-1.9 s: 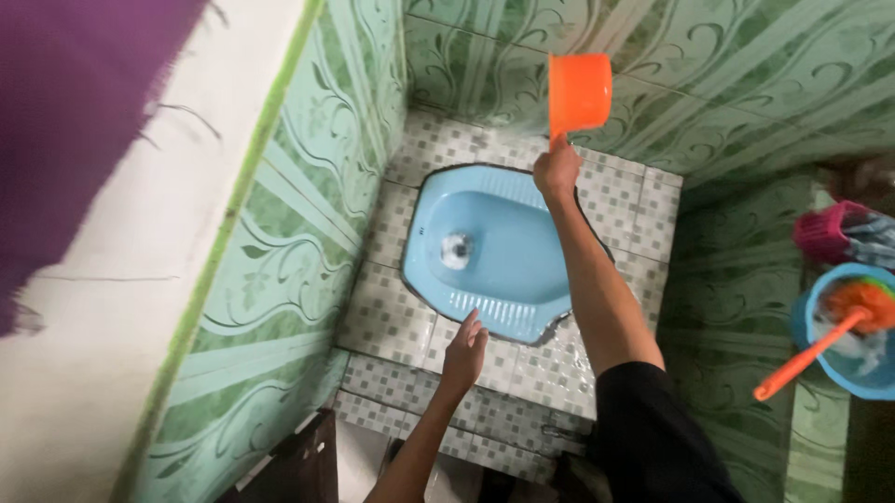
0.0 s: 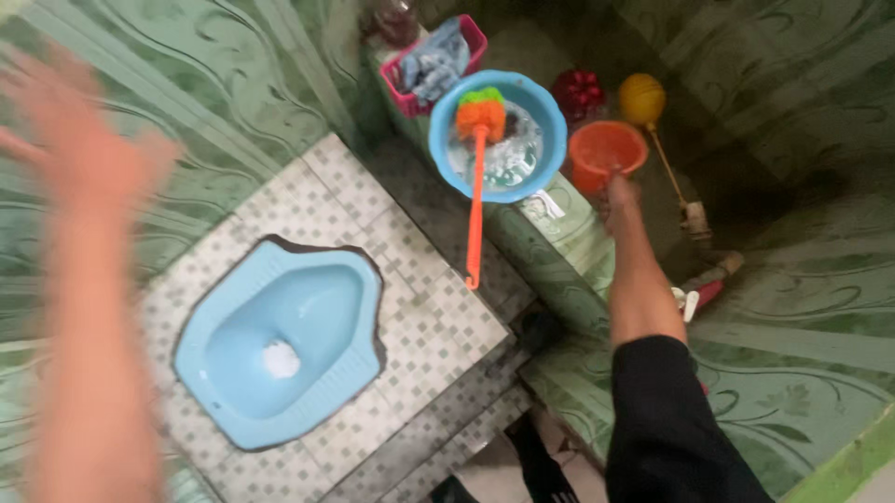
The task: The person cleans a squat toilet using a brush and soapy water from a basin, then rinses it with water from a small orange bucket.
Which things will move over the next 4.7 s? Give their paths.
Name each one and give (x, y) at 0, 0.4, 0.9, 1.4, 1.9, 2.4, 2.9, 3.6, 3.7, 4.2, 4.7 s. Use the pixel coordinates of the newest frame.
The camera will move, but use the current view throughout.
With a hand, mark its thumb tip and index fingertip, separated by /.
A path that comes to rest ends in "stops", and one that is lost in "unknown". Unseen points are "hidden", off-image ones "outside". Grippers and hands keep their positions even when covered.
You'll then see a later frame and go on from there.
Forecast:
orange plastic water dipper: (607, 154) (617, 118) (421, 265) (330, 432) (284, 487) outside outside (336, 433) (367, 406) (453, 346) (298, 377)
right hand: (614, 164)/(603, 184) (625, 151)/(605, 177) (463, 300)/(462, 332) (368, 459)/(386, 480) outside outside outside (367, 465)/(380, 453) (397, 440)/(409, 430) (471, 385)/(477, 375) (327, 419)/(327, 406)

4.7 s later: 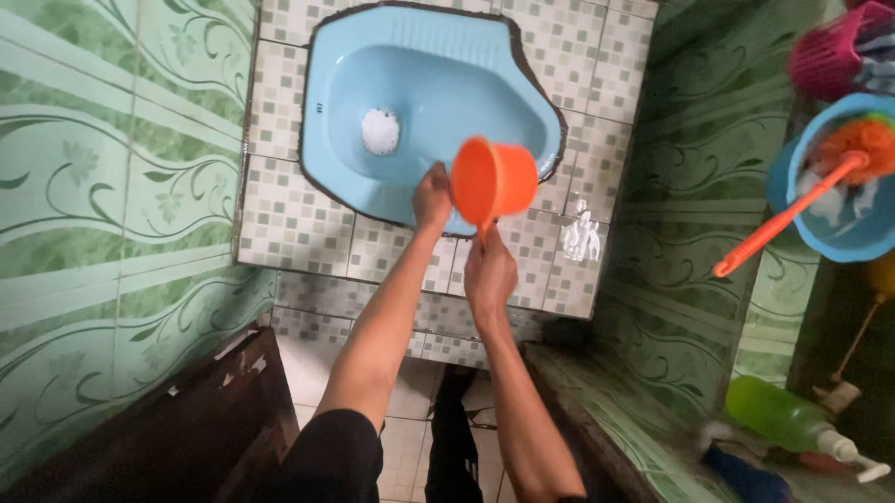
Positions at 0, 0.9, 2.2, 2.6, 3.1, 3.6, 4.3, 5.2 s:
orange plastic water dipper: (492, 180) (572, 170) outside outside outside (831, 292) outside (756, 139)
left hand: (441, 171)/(446, 171) (381, 281)/(380, 265) outside outside outside (863, 282)/(833, 261) outside/(886, 262) (638, 166)/(626, 148)
right hand: (479, 237)/(483, 227) (541, 256)/(548, 213) outside outside outside (822, 259)/(797, 267) outside/(874, 280) (757, 202)/(720, 226)

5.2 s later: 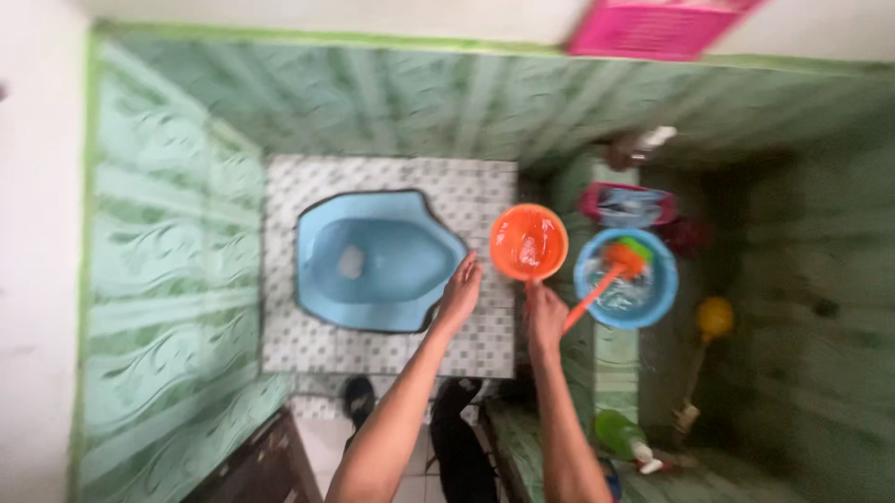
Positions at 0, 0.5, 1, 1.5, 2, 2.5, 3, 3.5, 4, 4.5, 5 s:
orange plastic water dipper: (529, 243) (399, 197) (307, 173) (235, 200) (225, 269) (149, 214) (205, 282) (187, 234) (288, 293) (151, 220) (268, 279)
left hand: (476, 265)/(474, 253) (347, 279)/(345, 270) (280, 269)/(282, 262) (252, 292)/(254, 287) (222, 304)/(214, 293) (191, 248)/(195, 240) (209, 287)/(232, 278) (212, 261)/(223, 258) (209, 338)/(196, 319) (154, 246)/(154, 213) (172, 345)/(185, 312)
right hand: (538, 279)/(525, 296) (410, 220)/(418, 233) (317, 198)/(327, 208) (252, 230)/(261, 236) (246, 299)/(256, 303) (180, 252)/(191, 249) (227, 317)/(234, 309) (214, 278)/(221, 271) (295, 331)/(303, 320) (164, 298)/(170, 283) (271, 338)/(279, 327)

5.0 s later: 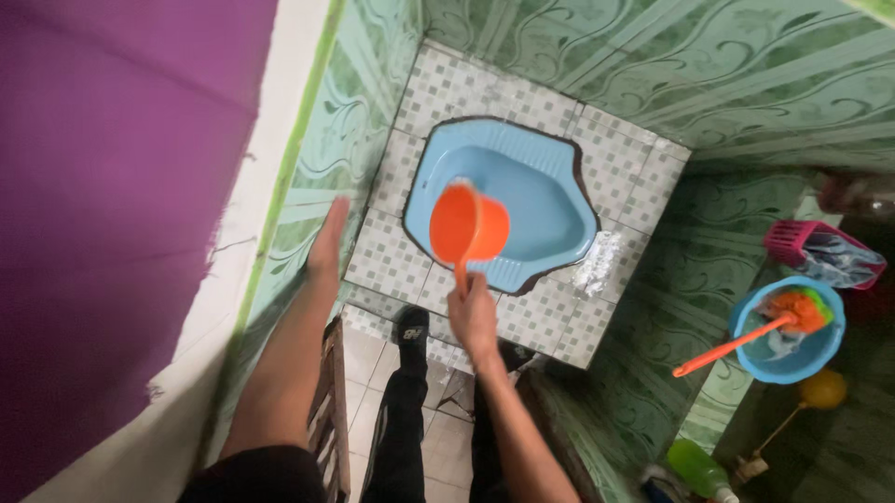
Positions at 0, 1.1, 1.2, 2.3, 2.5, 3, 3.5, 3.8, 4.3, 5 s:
orange plastic water dipper: (468, 225) (878, 366) outside (758, 402) (827, 424) outside (817, 266) (694, 273) (617, 119) (487, 218)
left hand: (326, 239)/(346, 209) (496, 264)/(507, 229) (542, 282)/(557, 248) (800, 464)/(810, 443) (824, 465)/(830, 442) (791, 372)/(791, 344) (695, 262)/(688, 235) (622, 263)/(616, 244) (521, 200)/(514, 184) (379, 271)/(384, 267)
right hand: (454, 291)/(462, 281) (778, 413)/(779, 411) (834, 454)/(826, 454) (754, 413)/(738, 410) (793, 434)/(776, 423) (868, 472)/(839, 467) (791, 307)/(765, 318) (687, 307)/(674, 316) (591, 163)/(579, 175) (497, 250)/(493, 265)

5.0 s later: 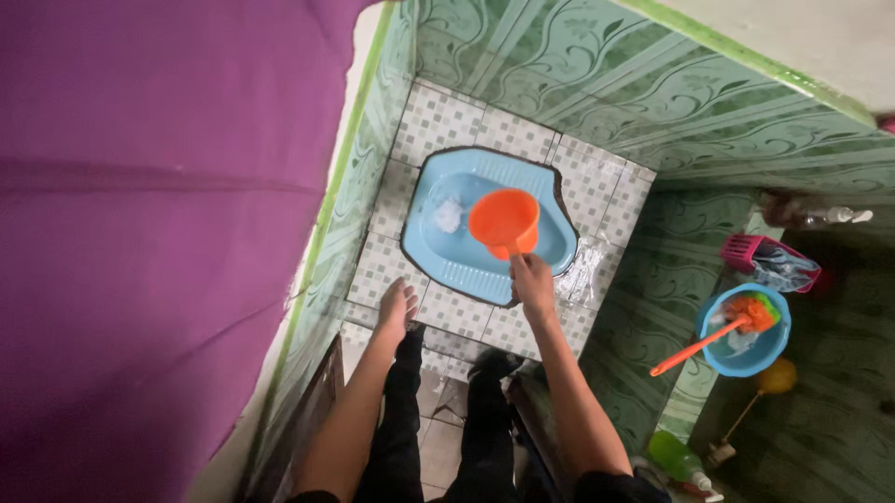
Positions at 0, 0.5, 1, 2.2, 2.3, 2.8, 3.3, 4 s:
orange plastic water dipper: (503, 224) (461, 179) (431, 128) (877, 453) (812, 430) (737, 386) outside (746, 311)
left hand: (401, 278)/(404, 275) (405, 169)/(415, 166) (401, 126)/(415, 121) (816, 438)/(834, 417) (794, 443)/(801, 418) (683, 434)/(680, 421) (736, 465)/(733, 462) (739, 304)/(728, 276)
right hand: (515, 252)/(512, 267) (443, 253)/(451, 245) (419, 238)/(423, 226) (820, 439)/(810, 440) (785, 420)/(776, 422) (734, 390)/(723, 393) (853, 476)/(827, 466) (739, 350)/(721, 359)

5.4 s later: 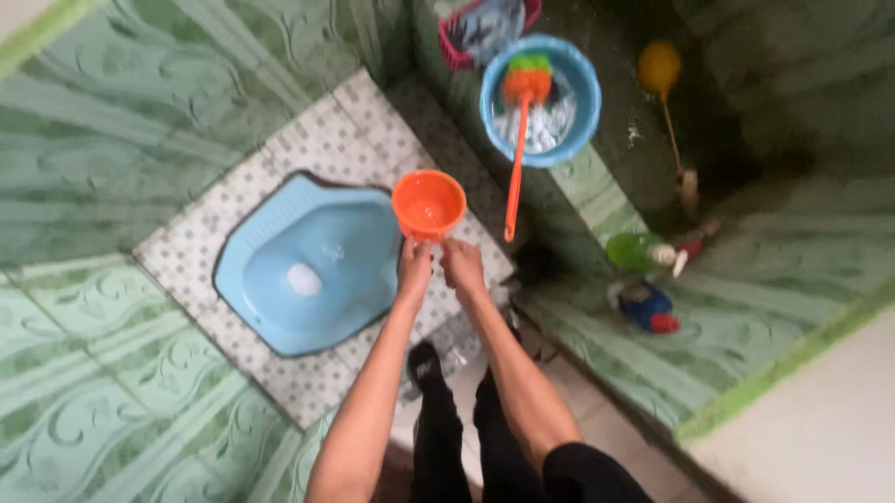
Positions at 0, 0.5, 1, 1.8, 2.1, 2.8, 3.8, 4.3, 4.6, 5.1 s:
orange plastic water dipper: (428, 205) (478, 270) (401, 369) (269, 494) (279, 485) (303, 477) (389, 414) (471, 357) (560, 236) (671, 78)
left hand: (426, 241)/(419, 233) (460, 300)/(446, 287) (400, 387)/(382, 379) (275, 464)/(285, 449) (277, 462)/(286, 450) (310, 436)/(324, 432) (385, 387)/(392, 376) (451, 330)/(461, 315) (442, 344)/(445, 331) (475, 319)/(471, 302)
right hand: (450, 233)/(443, 251) (500, 306)/(500, 323) (435, 406)/(441, 397) outside outside/(324, 499) outside/(348, 502) (428, 458)/(426, 451) (490, 412)/(490, 403) (520, 312)/(523, 302) (621, 109)/(632, 105)

